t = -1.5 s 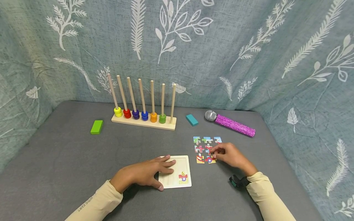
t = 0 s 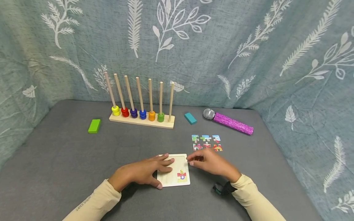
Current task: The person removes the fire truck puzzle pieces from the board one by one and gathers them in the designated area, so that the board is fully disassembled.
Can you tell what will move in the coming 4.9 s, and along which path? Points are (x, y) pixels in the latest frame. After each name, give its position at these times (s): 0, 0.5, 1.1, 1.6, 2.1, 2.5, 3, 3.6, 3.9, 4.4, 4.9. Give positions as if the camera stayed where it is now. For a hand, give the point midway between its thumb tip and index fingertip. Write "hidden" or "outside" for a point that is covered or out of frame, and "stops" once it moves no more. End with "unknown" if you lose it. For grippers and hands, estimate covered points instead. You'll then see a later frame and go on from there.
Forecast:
corner puzzle piece with wheel and yellow tab: (181, 176) (181, 176) (182, 176) (182, 176) (182, 177) (187, 169) (199, 157) (209, 151) (213, 152) (217, 153) (219, 155)
right hand: (182, 160) (175, 165) (174, 167) (174, 167) (174, 173) (177, 163) (190, 152) (201, 146) (204, 147) (208, 148) (210, 150)

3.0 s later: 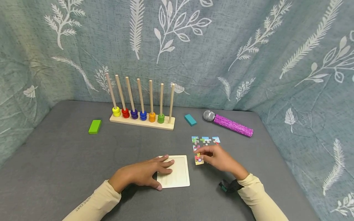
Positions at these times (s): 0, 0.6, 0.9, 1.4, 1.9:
corner puzzle piece with wheel and yellow tab: (199, 159) (209, 152) (213, 153) (217, 154) (218, 156)
right hand: (190, 154) (201, 148) (203, 148) (208, 149) (210, 151)

